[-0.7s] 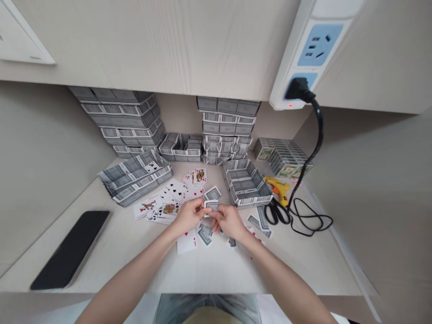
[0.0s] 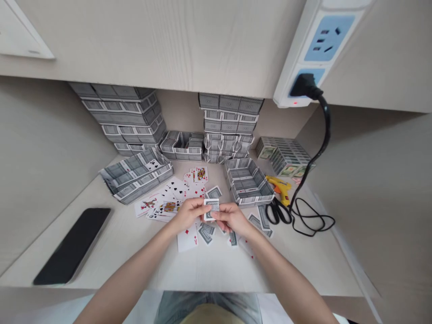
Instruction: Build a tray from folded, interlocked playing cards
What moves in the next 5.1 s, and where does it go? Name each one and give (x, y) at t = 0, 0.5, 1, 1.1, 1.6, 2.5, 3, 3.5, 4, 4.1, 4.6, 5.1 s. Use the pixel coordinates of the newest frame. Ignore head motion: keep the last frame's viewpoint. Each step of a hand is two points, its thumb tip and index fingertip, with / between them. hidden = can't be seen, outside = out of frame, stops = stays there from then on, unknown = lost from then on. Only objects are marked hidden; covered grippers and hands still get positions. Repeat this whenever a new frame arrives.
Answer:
folded gray-backed playing card: (211, 210) (212, 209) (217, 211) (217, 212) (213, 207) (217, 195) (222, 200) (221, 202) (221, 202) (221, 202) (219, 198) (217, 201)
red face playing card: (200, 174) (200, 174) (200, 174) (200, 174) (200, 174) (200, 174) (200, 174) (199, 183) (201, 187) (201, 187) (210, 187) (218, 197)
left hand: (212, 208)/(207, 214) (211, 205)/(207, 215) (216, 209)/(216, 214) (217, 210)/(216, 215) (213, 204)/(209, 213) (199, 198)/(195, 187) (203, 200)/(203, 187) (200, 198)/(200, 183) (203, 199)/(205, 192) (201, 198)/(204, 194) (200, 196)/(201, 196) (209, 207)/(215, 205)
right hand: (211, 213)/(215, 222) (213, 211)/(215, 220) (221, 198)/(223, 218) (221, 197)/(225, 217) (215, 204)/(217, 223) (218, 197)/(219, 211) (222, 196)/(222, 215) (217, 200)/(218, 217) (215, 202)/(217, 219) (214, 202)/(217, 219) (215, 206)/(221, 186) (213, 208)/(215, 193)

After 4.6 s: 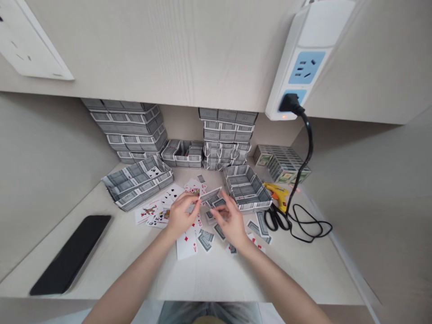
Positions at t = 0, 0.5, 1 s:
red face playing card: (210, 193) (217, 203) (213, 199)
left hand: (200, 203)/(201, 203) (209, 213)/(214, 212) (210, 208)/(207, 193)
right hand: (214, 212)/(220, 193) (212, 214)/(215, 199) (216, 208)/(213, 202)

